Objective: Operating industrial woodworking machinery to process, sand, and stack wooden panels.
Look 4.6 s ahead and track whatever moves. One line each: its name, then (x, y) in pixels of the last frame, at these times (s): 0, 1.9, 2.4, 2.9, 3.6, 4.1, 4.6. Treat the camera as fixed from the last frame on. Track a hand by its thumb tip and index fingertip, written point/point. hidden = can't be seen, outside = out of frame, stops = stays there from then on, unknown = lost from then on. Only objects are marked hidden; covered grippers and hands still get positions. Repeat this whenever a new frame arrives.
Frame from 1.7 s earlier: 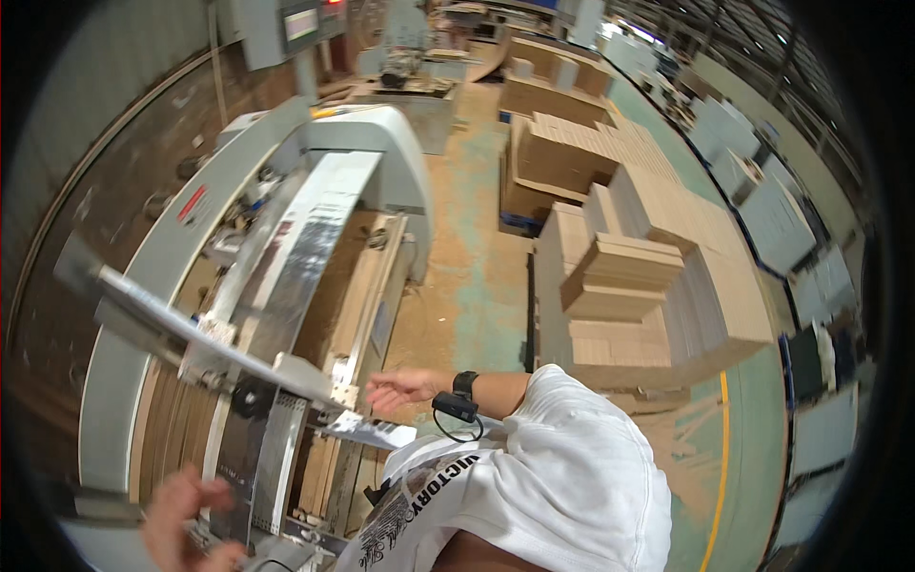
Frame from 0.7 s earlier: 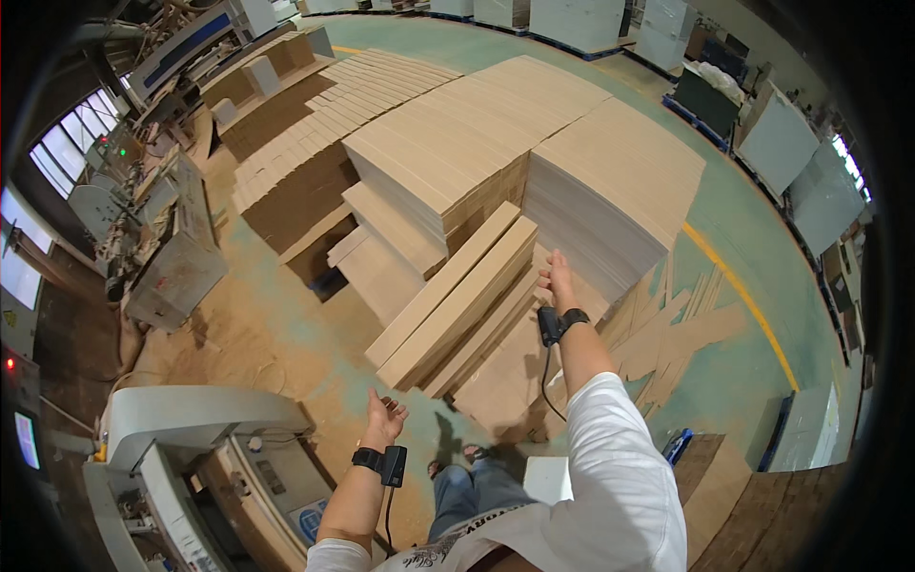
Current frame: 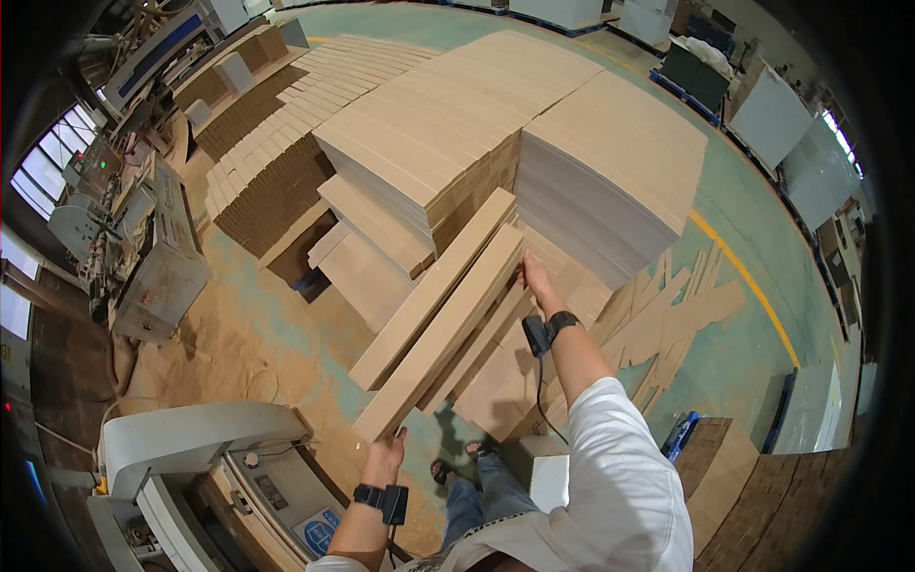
stack of plain wooden boards: (443, 335) (366, 558) hidden hidden hidden hidden hidden
left hand: (368, 417)/(381, 410) outside unknown
right hand: (526, 248)/(516, 264) (384, 523)/(373, 515) unknown

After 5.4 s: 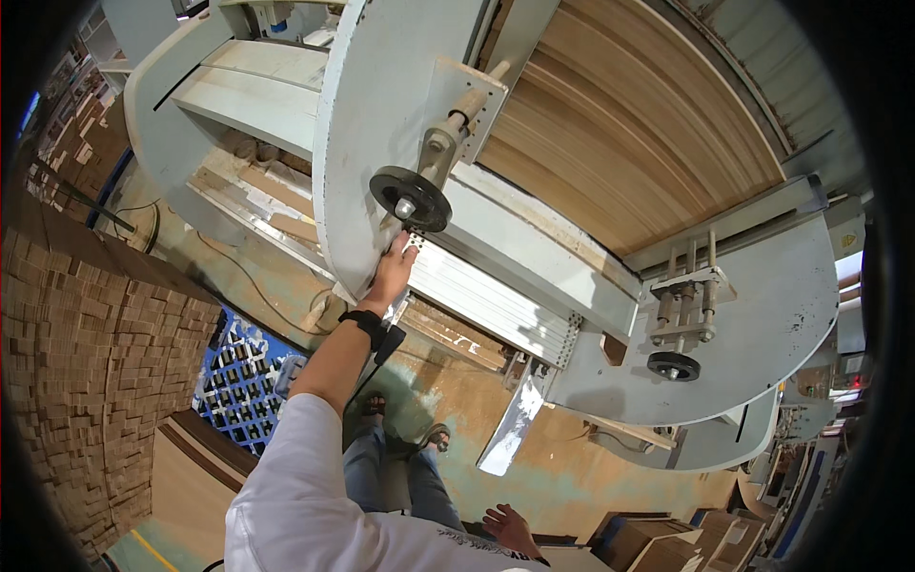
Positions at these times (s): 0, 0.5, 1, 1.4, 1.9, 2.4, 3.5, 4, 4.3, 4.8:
bundle of drilled white-edged wooden strips: (486, 300) (486, 300) (498, 311) (490, 325) (436, 407) (442, 407) (421, 408) (405, 407) (403, 420) (403, 479)
left hand: (415, 251)/(405, 233) (419, 270)/(411, 246) (435, 314)/(440, 259) (450, 341)/(484, 293) (400, 423)/(417, 376) (359, 368)/(355, 339) (408, 425)/(434, 389) (399, 428)/(428, 397) (401, 436)/(432, 407) (401, 499)/(425, 472)
right hand: (509, 507)/(497, 508) (510, 484)/(498, 482) (521, 485)/(511, 485) (520, 488)/(512, 487) (529, 429)/(544, 416) (530, 431)/(537, 419) (515, 437)/(528, 430) (394, 265)/(408, 255) (389, 282)/(390, 260) (302, 416)/(299, 404)

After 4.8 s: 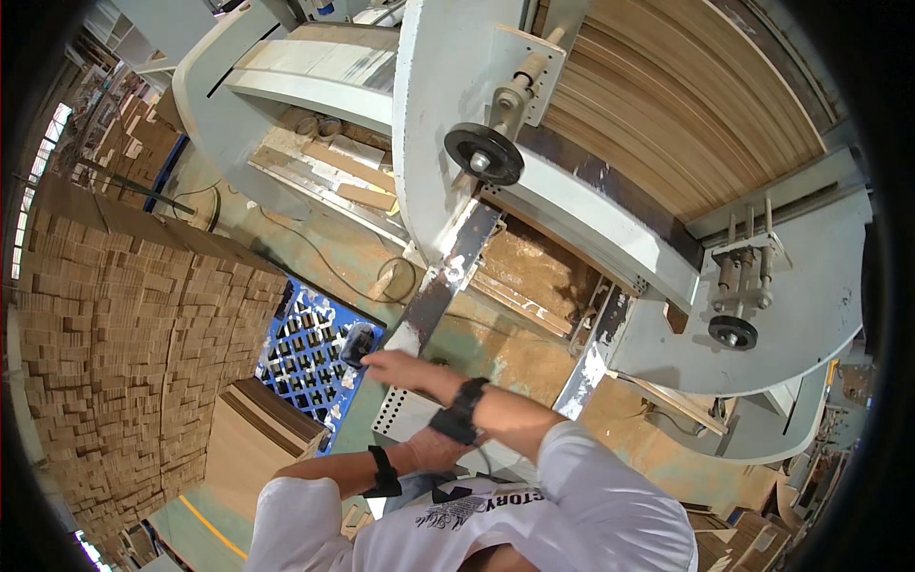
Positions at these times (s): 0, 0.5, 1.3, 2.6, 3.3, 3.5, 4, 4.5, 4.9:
bundle of drilled white-edged wooden strips: (465, 440) (514, 451) (578, 387) (554, 388) (317, 392) (283, 384) (282, 415) (278, 420) (271, 415)
left hand: (460, 462)/(487, 435) (517, 468)/(551, 470) (498, 315)/(493, 298) (490, 345)/(484, 352) (248, 389)/(278, 391) (243, 415)/(257, 424) (329, 452)/(333, 437) (323, 466)/(322, 447) (312, 465)/(315, 445)
right hand: (369, 376)/(367, 365) (532, 446)/(519, 446) (558, 405)/(568, 366) (558, 420)/(571, 380) (365, 423)/(332, 381) (285, 404)/(282, 379) (269, 418)/(277, 414) (263, 422)/(265, 415) (256, 415)/(264, 406)

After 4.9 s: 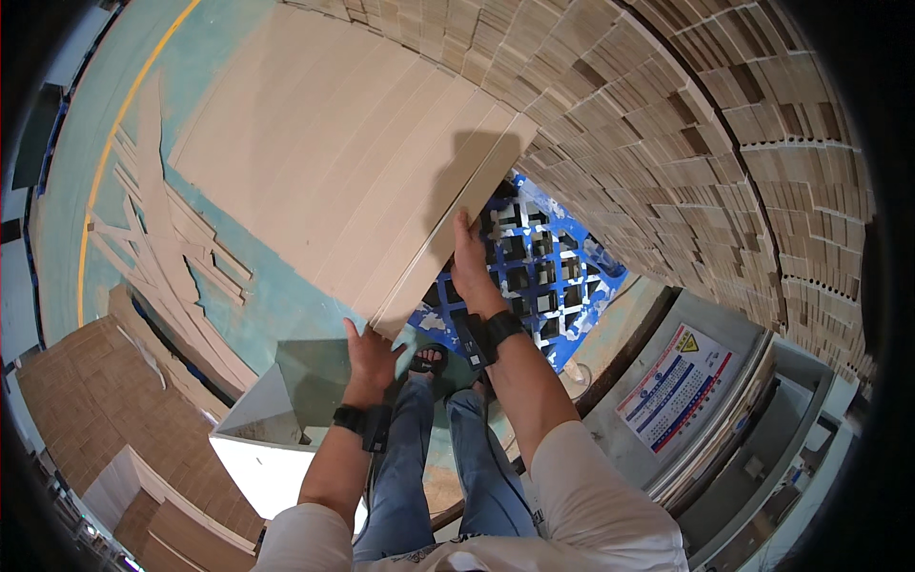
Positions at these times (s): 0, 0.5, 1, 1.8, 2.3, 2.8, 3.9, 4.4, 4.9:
bundle of drilled white-edged wooden strips: (449, 229) (457, 215) (461, 208) (461, 208) hidden hidden hidden hidden hidden
single narrow wooden strip: hidden (485, 211) (493, 256) (484, 228) hidden hidden hidden hidden hidden
left hand: (349, 319)/(384, 311) (418, 288)/(415, 278) (431, 269)/(447, 223) (433, 263)/(433, 220) (494, 312)/(488, 284) (475, 549)/(483, 533) outside unknown
right hand: (464, 214)/(465, 208) (433, 279)/(446, 259) (469, 288)/(478, 275) (442, 317)/(441, 306) (572, 542)/(564, 525) outside outside outside outside

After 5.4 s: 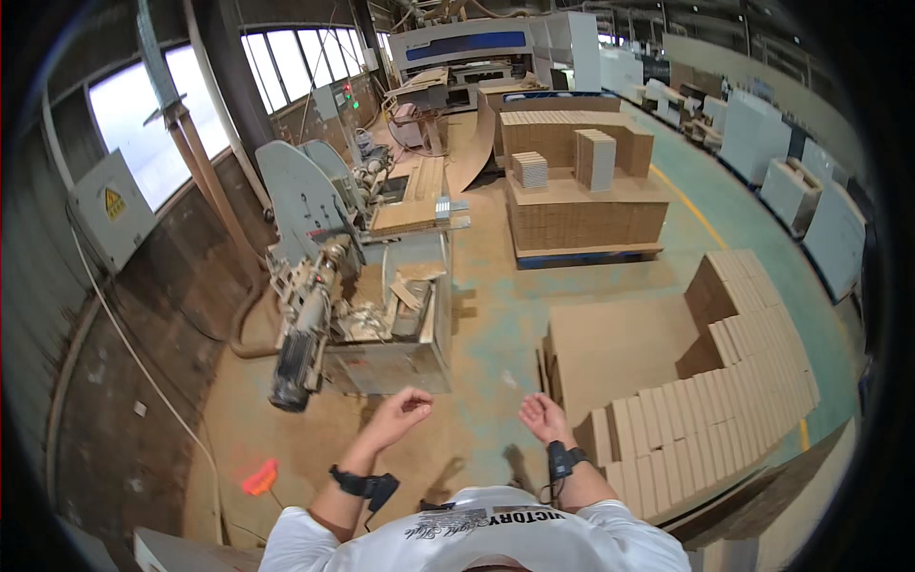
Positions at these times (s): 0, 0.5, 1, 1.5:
left hand: (427, 419)/(425, 413) (420, 360)/(419, 365) (436, 224)/(436, 220) (437, 230)/(437, 224)
right hand: (539, 396)/(533, 396) (526, 300)/(521, 302) (488, 250)/(487, 242) (455, 223)/(441, 219)

